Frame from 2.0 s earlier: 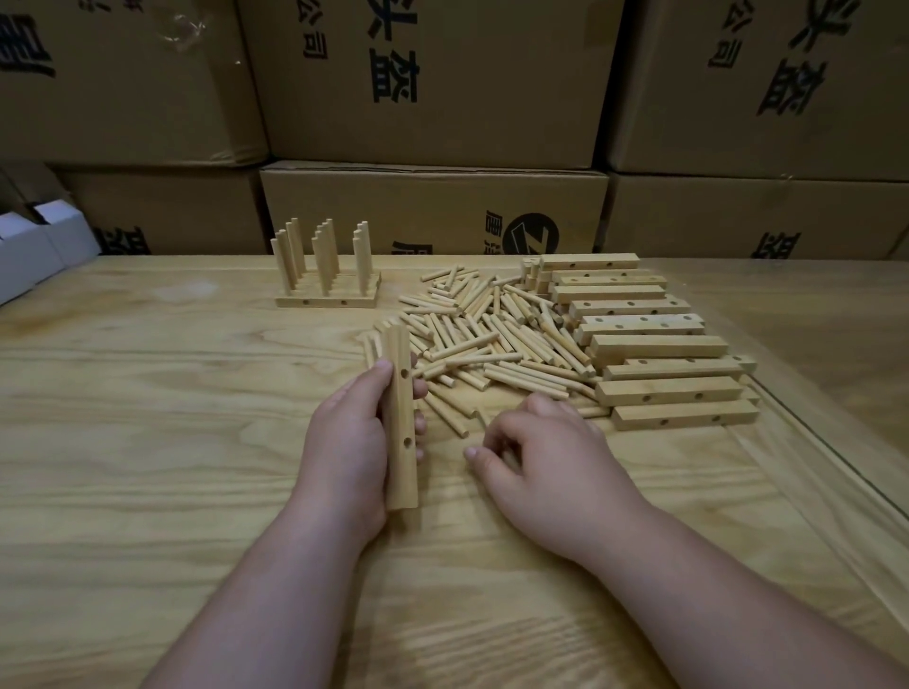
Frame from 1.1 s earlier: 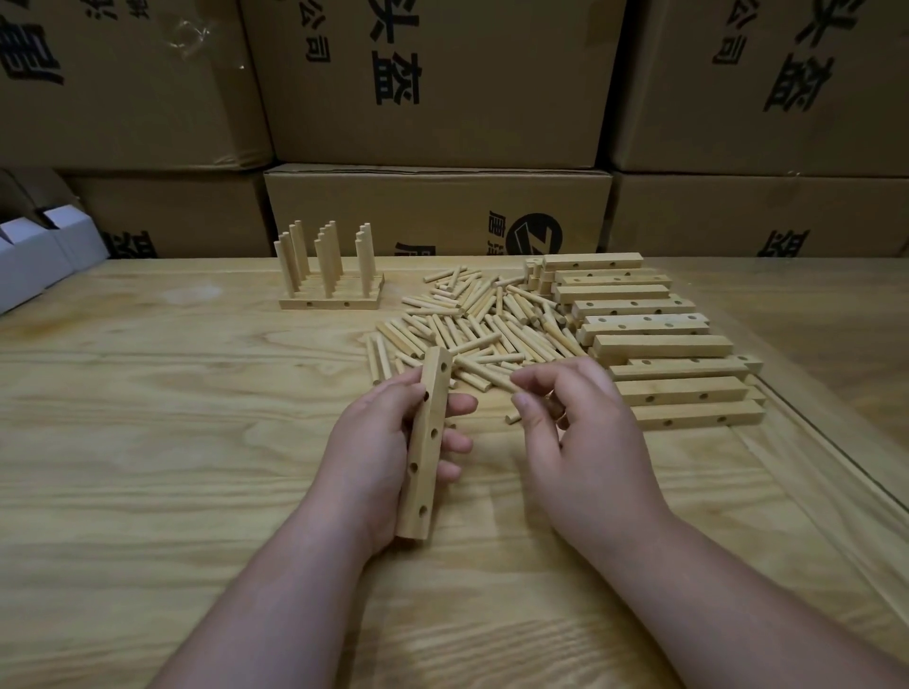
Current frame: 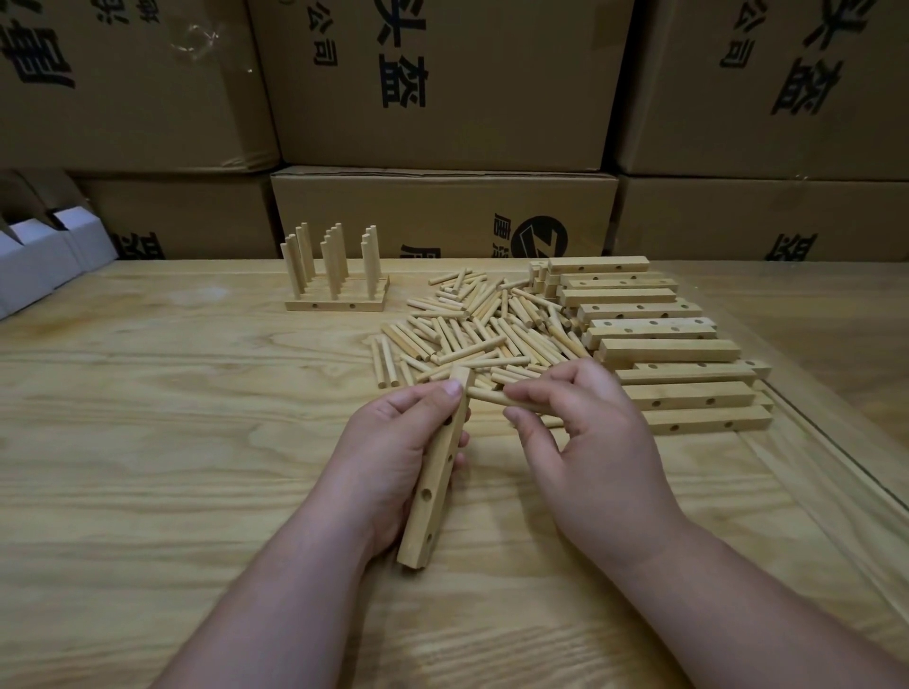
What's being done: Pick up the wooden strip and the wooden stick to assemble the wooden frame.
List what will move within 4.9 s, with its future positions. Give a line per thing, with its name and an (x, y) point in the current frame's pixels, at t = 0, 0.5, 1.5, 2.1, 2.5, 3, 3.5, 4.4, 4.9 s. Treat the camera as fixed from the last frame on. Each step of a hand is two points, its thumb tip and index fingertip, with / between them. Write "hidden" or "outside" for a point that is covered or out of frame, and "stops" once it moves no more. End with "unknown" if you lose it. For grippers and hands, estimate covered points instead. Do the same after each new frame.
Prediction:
wooden strip with holes: (436, 467) (428, 471) (444, 485) (429, 419) (427, 421) (425, 418) (442, 427) (446, 433) (448, 434)
round wooden stick: (506, 399) (500, 405) (503, 418) (493, 330) (473, 321) (461, 317) (517, 347) (533, 374) (536, 379)
round wooden stick: hidden hidden hidden (545, 424) (541, 429) (521, 446) (502, 439) (510, 439) (485, 436)
left hand: (464, 383)/(468, 389) (468, 388)/(470, 395) (496, 406)/(495, 404) (427, 369)/(451, 390) (421, 371)/(458, 388) (416, 366)/(458, 382) (445, 370)/(465, 392) (464, 381)/(474, 400) (471, 386)/(475, 404)
right hand: (513, 409)/(506, 388) (511, 413)/(502, 391) (502, 416)/(495, 435) (569, 375)/(554, 393) (557, 423)/(544, 419) (526, 441)/(531, 442) (493, 445)/(495, 438) (491, 443)/(487, 425) (487, 440)/(478, 420)

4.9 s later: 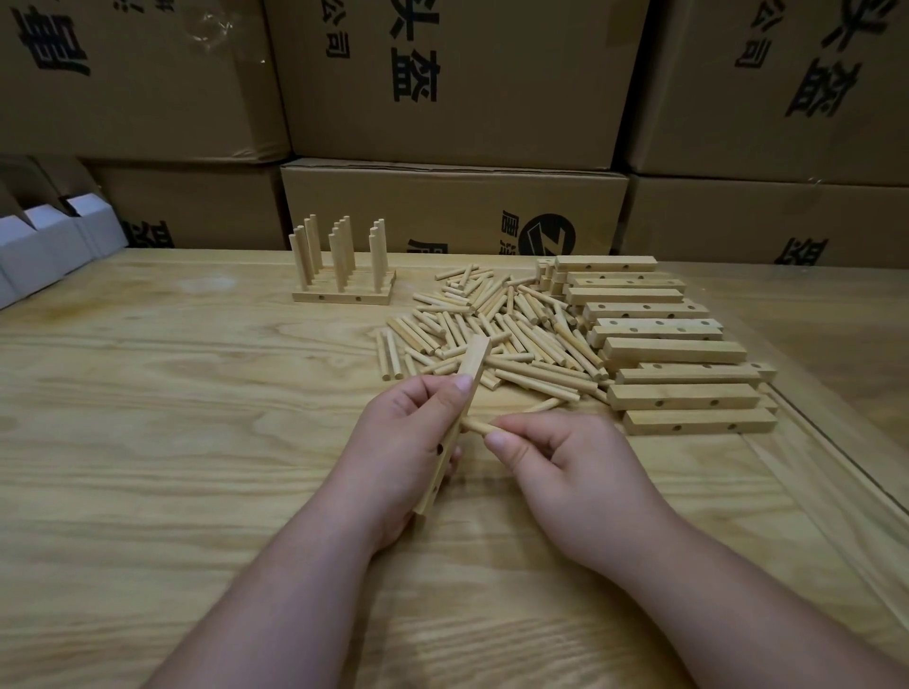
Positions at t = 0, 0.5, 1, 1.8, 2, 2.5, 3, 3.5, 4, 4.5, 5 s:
wooden strip with holes: (450, 426) (458, 422) (377, 380) (375, 380) (387, 382) (377, 375) (375, 371) (404, 379) (411, 388) (405, 392) (415, 367)
round wooden stick: (540, 374) (551, 376) (422, 290) (416, 289) (435, 294) (423, 289) (433, 296) (476, 309) (486, 320) (467, 316) (485, 296)
round wooden stick: (487, 429) (487, 428) (433, 347) (431, 345) (446, 354) (435, 343) (439, 355) (473, 370) (479, 382) (471, 375) (490, 367)
round wooden stick: hidden hidden (437, 413) (447, 438) (449, 459) (444, 421) (445, 439) (455, 447) (455, 446) (461, 455) (485, 441)
left hand: (475, 379)/(478, 397) (478, 381)/(484, 382) (355, 344)/(385, 354) (356, 345)/(384, 354) (367, 346)/(391, 354) (359, 336)/(394, 348) (365, 334)/(385, 337) (400, 338)/(438, 346) (412, 344)/(451, 361) (391, 345)/(438, 361) (402, 351)/(442, 347)
right hand: (489, 433)/(481, 413) (500, 425)/(486, 444) (555, 381)/(543, 359) (441, 466)/(447, 435) (467, 460)/(467, 456) (485, 434)/(479, 429) (474, 449)/(464, 435) (464, 451)/(452, 441) (464, 448)/(452, 441) (449, 460)/(435, 451) (468, 439)/(464, 418)

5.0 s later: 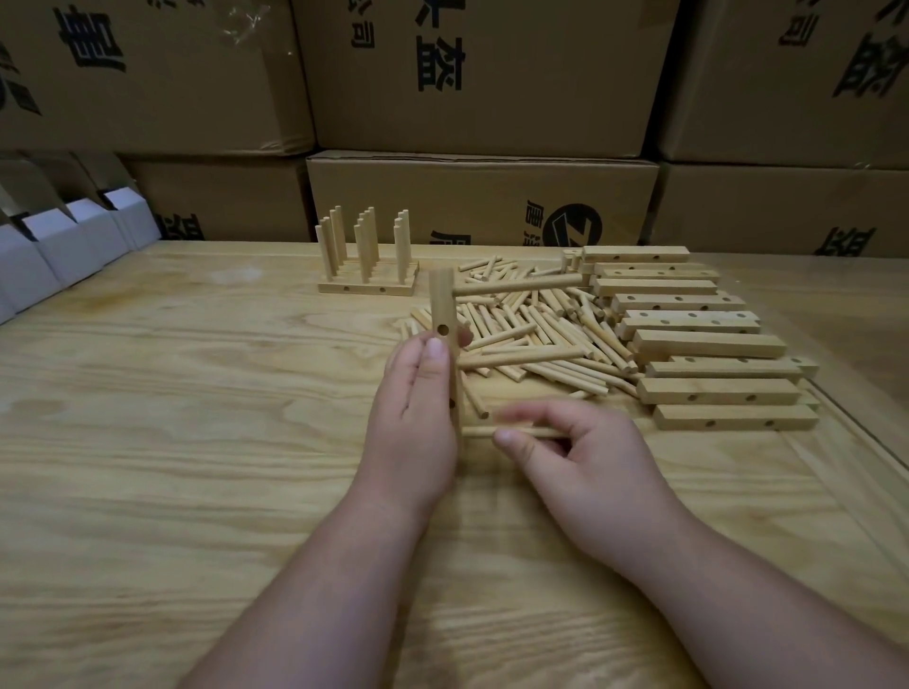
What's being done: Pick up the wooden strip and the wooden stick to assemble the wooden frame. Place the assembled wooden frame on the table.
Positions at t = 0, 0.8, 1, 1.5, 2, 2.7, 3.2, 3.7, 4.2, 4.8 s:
wooden strip with holes: (446, 355) (482, 367) (482, 366) (470, 350) (397, 272) (359, 297) stops
round wooden stick: (517, 284) (477, 269) (477, 269) (461, 250) (357, 198) (316, 260) stops
round wooden stick: (520, 357) (522, 312) (523, 311) (512, 296) (416, 216) (355, 263) stops
round wooden stick: (514, 432) (576, 365) (577, 365) (565, 346) (474, 238) (397, 265) stops
left hand: (431, 340)/(470, 336) (505, 386)/(492, 346) (508, 386)/(496, 348) (498, 379)/(470, 330) (430, 347)/(445, 337) (441, 357)/(452, 350) (441, 359)/(452, 350) (427, 349)/(452, 341) (443, 350)/(463, 342) (452, 357)/(466, 343)
right hand: (496, 430)/(493, 409) (552, 380)/(534, 374) (552, 375)/(536, 367) (524, 410)/(517, 390) (445, 290)/(448, 282) (399, 299)/(407, 302) (396, 294)/(408, 298) (456, 290)/(460, 279) (634, 406)/(660, 429) (670, 408)/(641, 361)

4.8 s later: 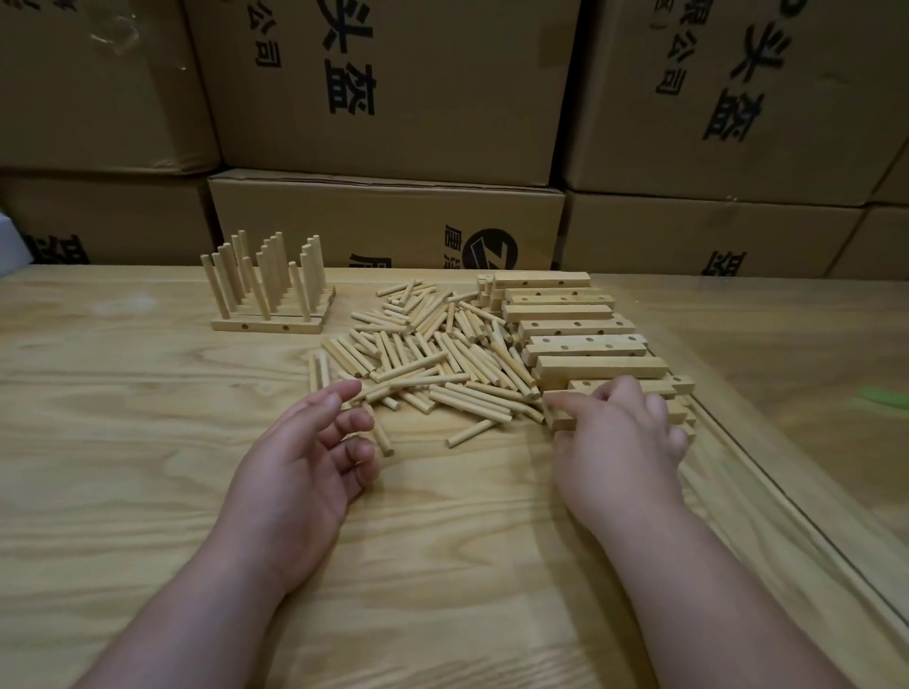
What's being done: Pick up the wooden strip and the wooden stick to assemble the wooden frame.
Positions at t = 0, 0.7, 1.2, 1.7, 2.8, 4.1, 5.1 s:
wooden strip with holes: (618, 406) (619, 414) (550, 367) (394, 421) (367, 417) (364, 463) (351, 471)
round wooden stick: hidden hidden hidden hidden (467, 411) (404, 389) (419, 397)
left hand: (343, 401)/(362, 383) (334, 397)/(357, 383) (336, 378)/(377, 365) (385, 408)/(413, 417) (357, 401)/(361, 390) (348, 388)/(375, 405) (369, 402)/(375, 406)
right hand: (566, 433)/(541, 388) (548, 418)/(555, 390) (511, 379)/(517, 349) (481, 396)/(471, 369) (487, 417)/(484, 396) (443, 410)/(433, 383) (452, 405)/(442, 394)

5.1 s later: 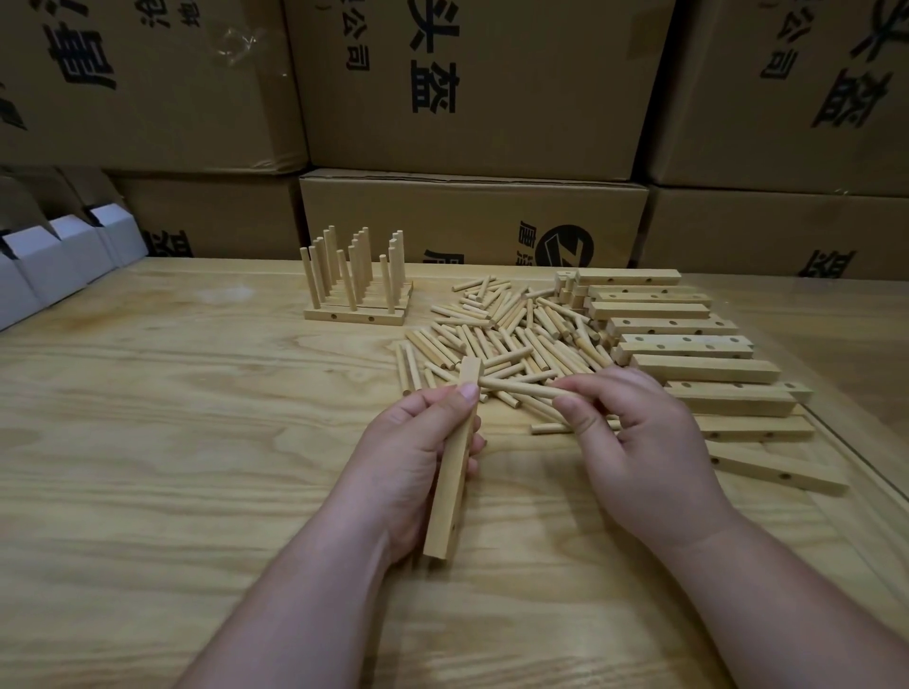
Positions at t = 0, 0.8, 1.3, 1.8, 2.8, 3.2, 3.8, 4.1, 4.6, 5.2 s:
wooden strip with holes: (453, 457) (471, 428) (442, 422) (440, 421) (439, 420) (441, 421) (445, 422) (445, 419) (449, 423) (419, 409)
round wooden stick: (525, 388) (541, 373) (508, 345) (506, 343) (506, 348) (512, 351) (522, 359) (519, 352) (520, 359) (456, 319)
round wooden stick: hidden hidden (554, 415) (507, 399) (506, 413) (506, 416) (504, 422) (505, 416) (504, 423) (472, 379)
left hand: (481, 389)/(478, 395) (480, 386)/(494, 393) (444, 373)/(468, 394) (443, 372)/(467, 391) (445, 370)/(461, 385) (451, 372)/(469, 387) (463, 379)/(477, 391) (459, 375)/(473, 396) (465, 377)/(478, 400) (405, 361)/(438, 378)
right hand: (561, 398)/(548, 386) (574, 387)/(568, 379) (566, 416)/(574, 404) (543, 418)/(536, 405) (543, 426)/(530, 409) (537, 427)/(527, 408) (538, 428)/(525, 435) (537, 423)/(524, 414) (532, 429)/(529, 439) (496, 455)/(479, 424)

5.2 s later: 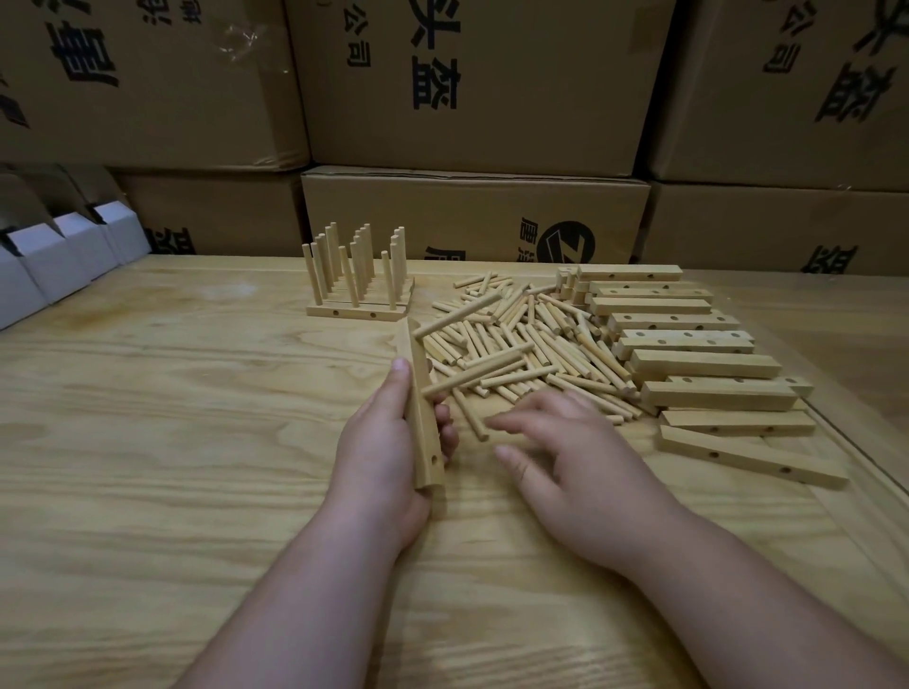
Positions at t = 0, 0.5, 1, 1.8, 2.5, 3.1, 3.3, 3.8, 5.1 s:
wooden strip with holes: (420, 403) (424, 407) (425, 406) (402, 400) (427, 398) (427, 402) (435, 405) (437, 391) (486, 391)
round wooden stick: (457, 314) (464, 318) (465, 318) (426, 308) (495, 326) (486, 333) (499, 335) (507, 337) hidden
round wooden stick: (473, 374) (478, 376) (479, 377) (447, 361) (495, 395) (490, 397) (499, 401) (500, 408) hidden
round wooden stick: (470, 415) (468, 412) (480, 443) (481, 447) (482, 461) (484, 466) (471, 472) (458, 474) (525, 425)
left hand: (407, 356)/(439, 373) (410, 358)/(445, 370) (412, 357)/(443, 368) (383, 352)/(417, 362) (420, 350)/(450, 369) (425, 358)/(461, 363) (432, 358)/(469, 371) (437, 359)/(469, 366) (452, 422)/(487, 366)
right hand: (497, 448)/(480, 418) (479, 471)/(466, 415) (486, 453)/(495, 449) (499, 455)/(496, 449) (469, 472)/(461, 461) (480, 474)/(471, 469) (480, 476)/(462, 477) (467, 472)/(479, 510) (502, 425)/(498, 419)

